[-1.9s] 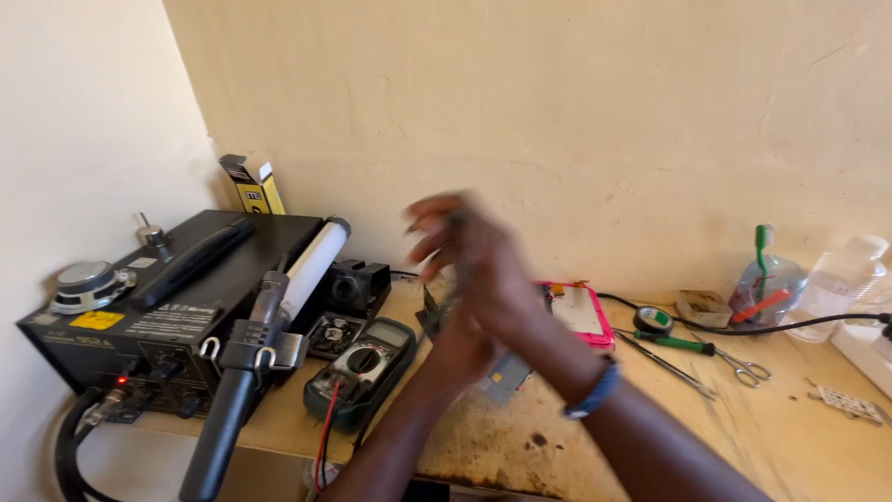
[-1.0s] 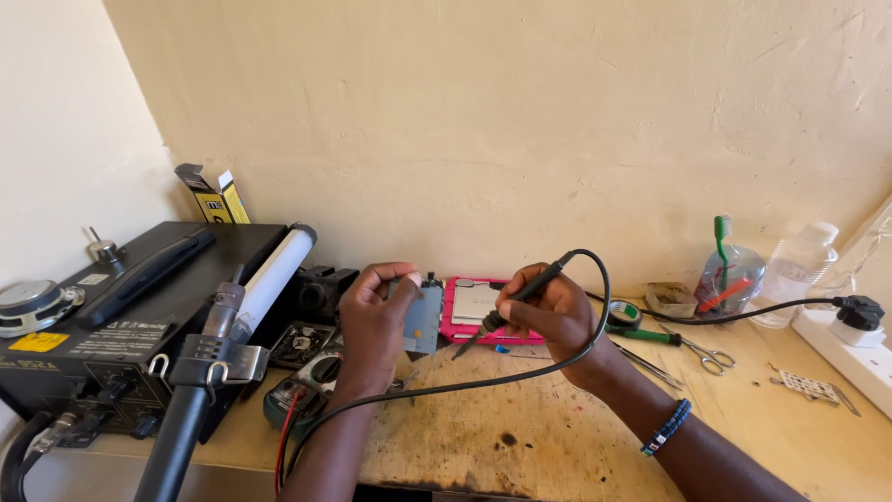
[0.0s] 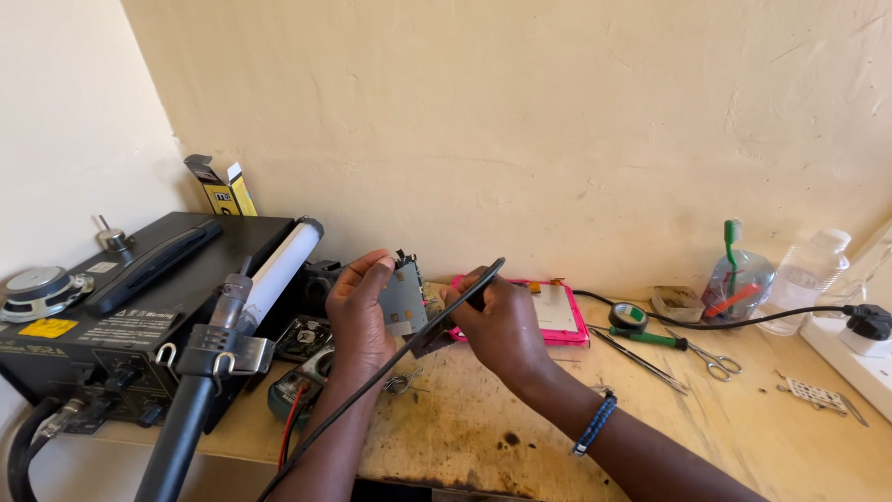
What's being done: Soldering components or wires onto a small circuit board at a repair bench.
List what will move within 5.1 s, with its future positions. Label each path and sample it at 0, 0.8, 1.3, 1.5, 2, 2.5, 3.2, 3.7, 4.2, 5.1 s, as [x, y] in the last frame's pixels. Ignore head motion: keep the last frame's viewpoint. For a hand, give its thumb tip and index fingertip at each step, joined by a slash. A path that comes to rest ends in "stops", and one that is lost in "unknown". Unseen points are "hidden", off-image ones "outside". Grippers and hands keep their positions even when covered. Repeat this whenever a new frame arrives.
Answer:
black soldering iron: [466, 298] [469, 292] [472, 294] [466, 294] [473, 291] [500, 280] [521, 282] [514, 299] [509, 304] [506, 306]
small grey-blue circuit board: [403, 297] [407, 298] [408, 297] [408, 296] [407, 297] [408, 297] [408, 297] [412, 301] [420, 306] [419, 308]
left hand: [396, 260]/[387, 251] [397, 258]/[391, 250] [397, 258]/[390, 249] [397, 258]/[388, 248] [398, 257]/[389, 249] [398, 257]/[392, 248] [400, 259]/[391, 248] [406, 260]/[396, 250] [415, 265]/[408, 252] [414, 266]/[409, 252]
right hand: [443, 294]/[457, 308] [454, 297]/[460, 315] [449, 291]/[462, 311] [444, 289]/[453, 310] [458, 286]/[465, 305] [487, 274]/[494, 307] [520, 250]/[521, 273] [500, 315]/[500, 298] [495, 307]/[496, 303] [494, 309]/[494, 307]

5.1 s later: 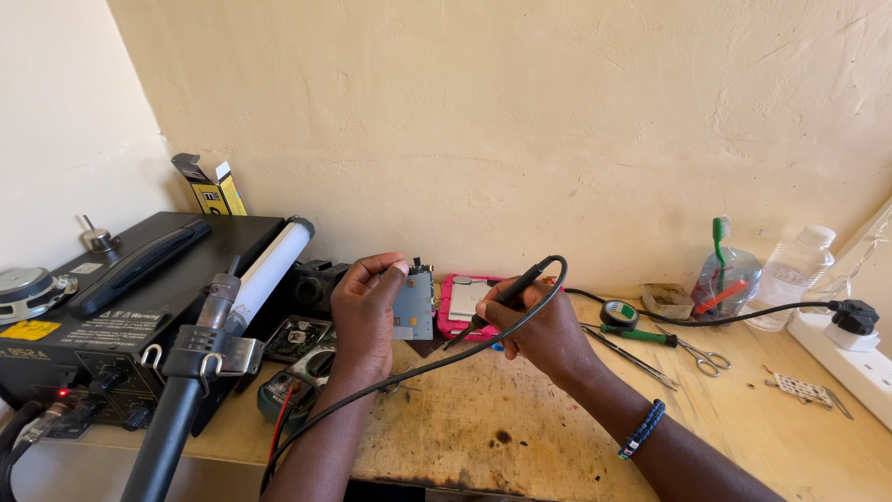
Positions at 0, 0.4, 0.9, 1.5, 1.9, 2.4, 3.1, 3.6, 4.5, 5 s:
black soldering iron: [498, 304] [503, 301] [558, 271] [561, 286] [545, 295] [536, 298] [534, 299] [534, 300] [532, 307] [538, 310]
small grey-blue circuit board: [411, 307] [414, 305] [437, 338] [435, 372] stops
left hand: [406, 265]/[400, 251] [407, 264]/[403, 253] [452, 300]/[455, 289] [463, 341]/[469, 333] [465, 346]/[470, 337] [465, 344]/[470, 336] [468, 345]/[471, 339] [466, 344]/[469, 336] stops
right hand: [486, 307]/[486, 305] [489, 306]/[489, 301] [549, 281]/[547, 267] [557, 292]/[545, 277] [535, 306]/[523, 294] [527, 307]/[518, 298] [526, 302]/[516, 294] [524, 302]/[515, 295] [518, 311]/[512, 303] [527, 316]/[521, 307]

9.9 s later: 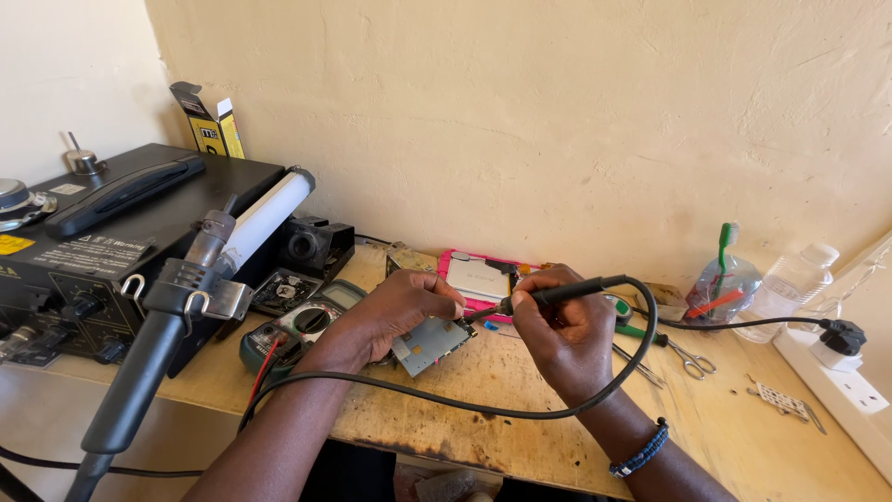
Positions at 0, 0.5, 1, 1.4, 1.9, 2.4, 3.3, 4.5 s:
black soldering iron: [532, 300] [531, 308] [530, 310] [529, 313] [532, 310] [526, 315] [529, 315] [540, 269]
small grey-blue circuit board: [428, 342] [430, 340] [427, 336] [427, 333] [428, 334] [427, 334] [429, 335] [447, 344]
left hand: [465, 320]/[469, 311] [464, 318]/[469, 312] [463, 316]/[467, 307] [456, 309]/[461, 303] [456, 309]/[459, 301] [457, 306]/[462, 301] [455, 307]/[459, 300] [469, 317]/[472, 291]
right hand: [521, 291]/[515, 295] [518, 301]/[513, 297] [515, 307]/[511, 301] [517, 312]/[510, 307] [518, 306]/[513, 300] [515, 312]/[508, 307] [516, 308]/[513, 304] [513, 279]/[509, 255]

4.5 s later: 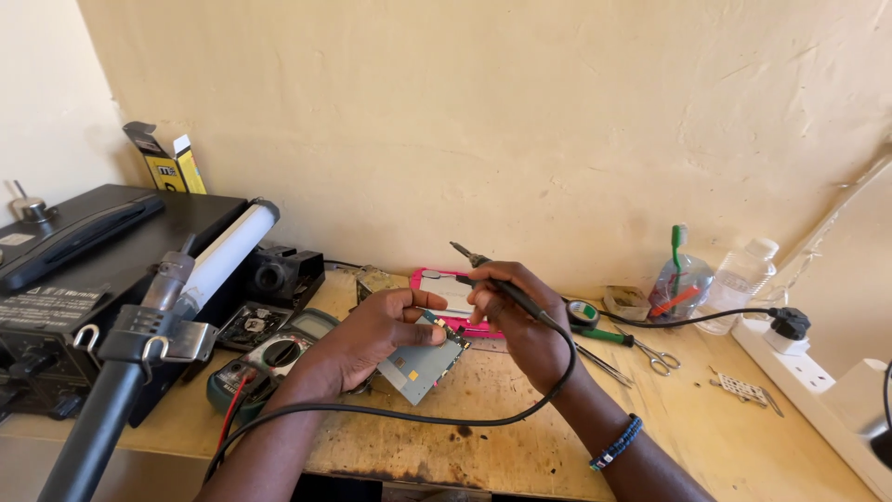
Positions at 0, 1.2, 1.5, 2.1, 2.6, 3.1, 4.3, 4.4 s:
black soldering iron: [503, 283] [524, 272] [506, 278] [499, 276] [501, 276] [509, 275] [469, 332] [464, 334]
small grey-blue circuit board: [421, 363] [442, 303] [442, 315] [433, 305] [437, 313] [443, 373] stops
left hand: [440, 335]/[443, 308] [458, 310]/[453, 295] [450, 319]/[450, 306] [444, 303]/[446, 296] [443, 309]/[444, 303] [454, 363]/[454, 327] [393, 377]/[391, 358] [374, 370]/[387, 364]
right hand: [478, 294]/[473, 271] [486, 290]/[496, 258] [481, 295]/[484, 265] [470, 304]/[478, 267] [472, 304]/[481, 268] [496, 278]/[486, 264] [457, 380]/[439, 334] [456, 395]/[435, 341]

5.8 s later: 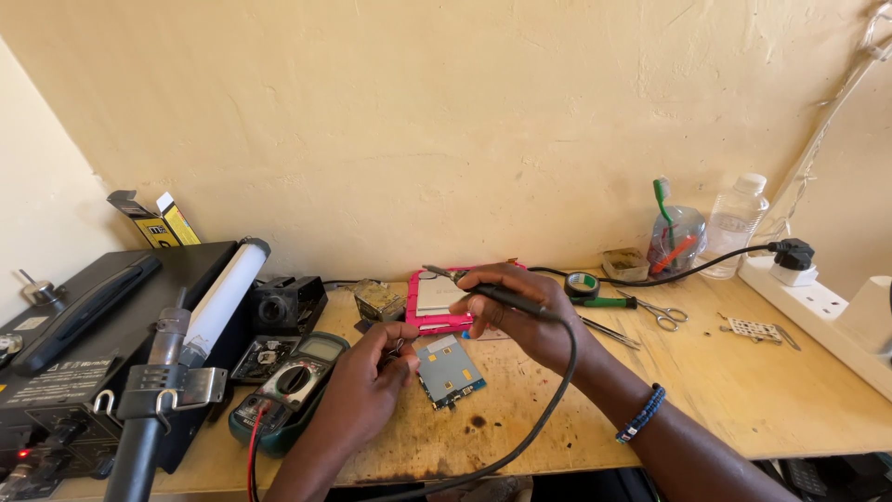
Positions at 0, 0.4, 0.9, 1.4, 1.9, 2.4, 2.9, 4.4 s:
black soldering iron: [485, 289] [476, 301] [451, 325] [477, 296] [474, 294] [476, 292] [476, 292] [548, 259]
small coil of solder wire: [394, 350] [385, 349] [403, 347] [448, 325] [440, 331] [435, 326] [429, 323] [417, 347]
left hand: [413, 357]/[418, 337] [407, 349]/[409, 342] [426, 352]/[423, 351] [461, 326]/[469, 331] [444, 334]/[460, 337] [462, 323]/[461, 336] [454, 323]/[456, 333] [436, 344]/[442, 352]
right hand: [471, 304]/[461, 288] [463, 312]/[444, 310] [442, 346]/[426, 334] [471, 308]/[461, 285] [459, 318]/[455, 289] [465, 316]/[457, 288] [470, 310]/[460, 282] [590, 224]/[538, 253]

